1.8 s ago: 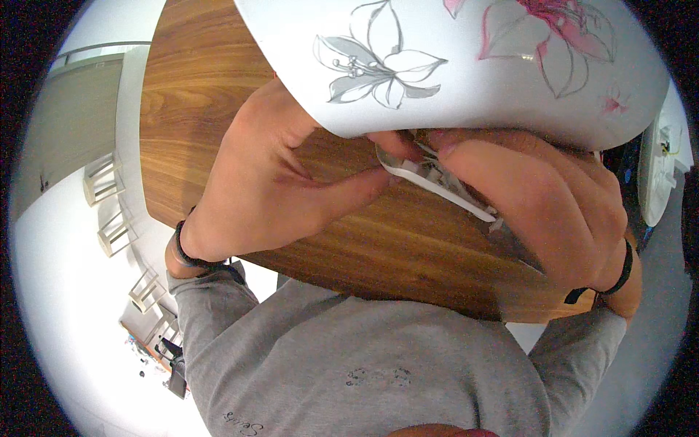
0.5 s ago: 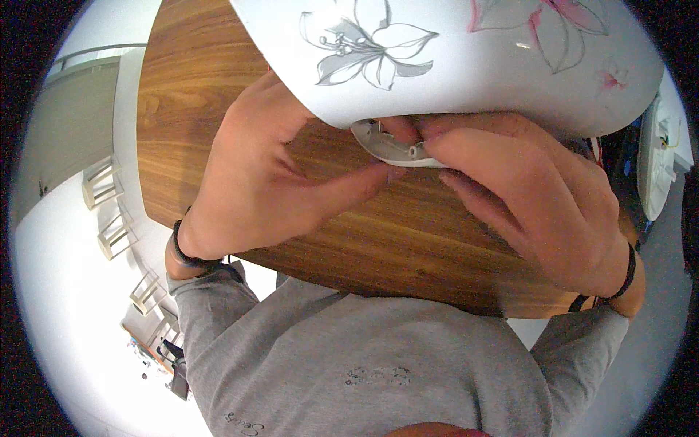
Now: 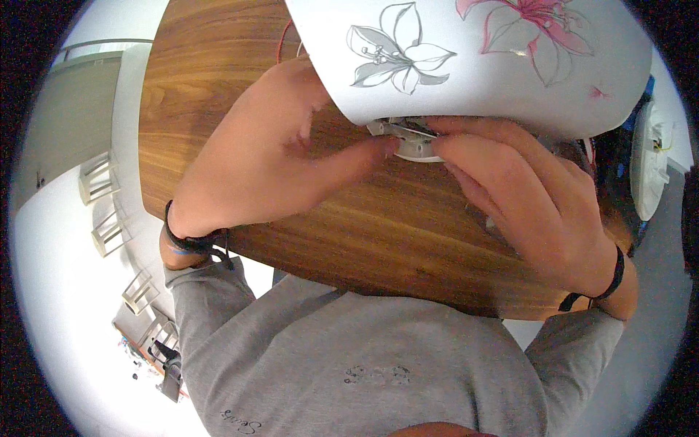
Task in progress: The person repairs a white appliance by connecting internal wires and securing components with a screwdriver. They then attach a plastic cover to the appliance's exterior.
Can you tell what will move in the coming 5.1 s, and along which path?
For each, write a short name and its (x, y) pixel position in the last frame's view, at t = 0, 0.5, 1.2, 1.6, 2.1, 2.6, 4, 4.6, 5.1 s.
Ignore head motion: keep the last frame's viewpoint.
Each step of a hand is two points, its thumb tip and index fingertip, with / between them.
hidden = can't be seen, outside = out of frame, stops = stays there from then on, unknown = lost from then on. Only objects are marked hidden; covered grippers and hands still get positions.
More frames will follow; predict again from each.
white rice cooker body with flower print: (481, 57) (496, 52) (507, 50) (507, 56) (513, 67) (505, 71) (501, 69) (504, 67) (509, 63)
white plastic control panel cover: (424, 144) (428, 151) (453, 162) (447, 168) (456, 165) (458, 166) (452, 159) stops
left hand: (382, 166)/(400, 98) (408, 154)/(426, 112) (409, 147)/(431, 114) (404, 146)/(426, 109) (393, 164)/(422, 126) (391, 175)/(418, 132) (401, 178)/(433, 118) (403, 180)/(435, 106) (424, 181)/(452, 104)
right hand: (464, 174)/(449, 147) (471, 178)/(457, 155) (490, 202)/(469, 178) (487, 200)/(480, 179) (485, 187)/(493, 169) (487, 188)/(498, 172) (484, 183)/(480, 160) stops

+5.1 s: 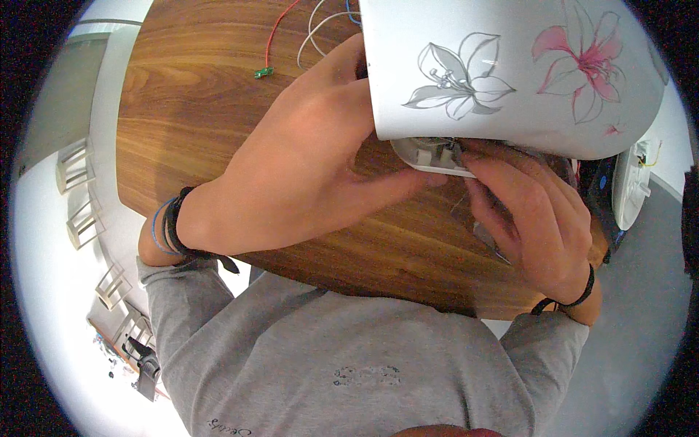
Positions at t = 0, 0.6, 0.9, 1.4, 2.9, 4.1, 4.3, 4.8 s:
white rice cooker body with flower print: (513, 70) (510, 72) (510, 73) (515, 74) (520, 87) stops
left hand: (415, 179)/(453, 104) (418, 177)/(443, 109) (418, 175)/(443, 110) (412, 166)/(439, 109) (399, 173)/(430, 119) (410, 175)/(436, 128) (408, 174)/(437, 126) (407, 172)/(436, 122)

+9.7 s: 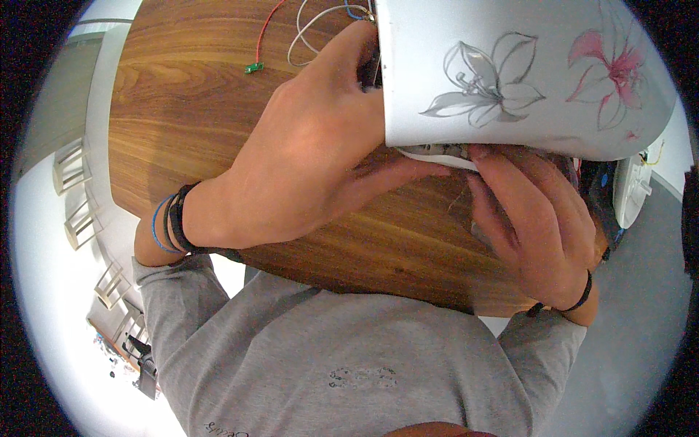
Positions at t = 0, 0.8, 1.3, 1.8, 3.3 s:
left hand: (404, 167)/(435, 109) (398, 167)/(435, 115) (399, 169)/(429, 114) (397, 162)/(441, 118) (390, 164)/(429, 121)

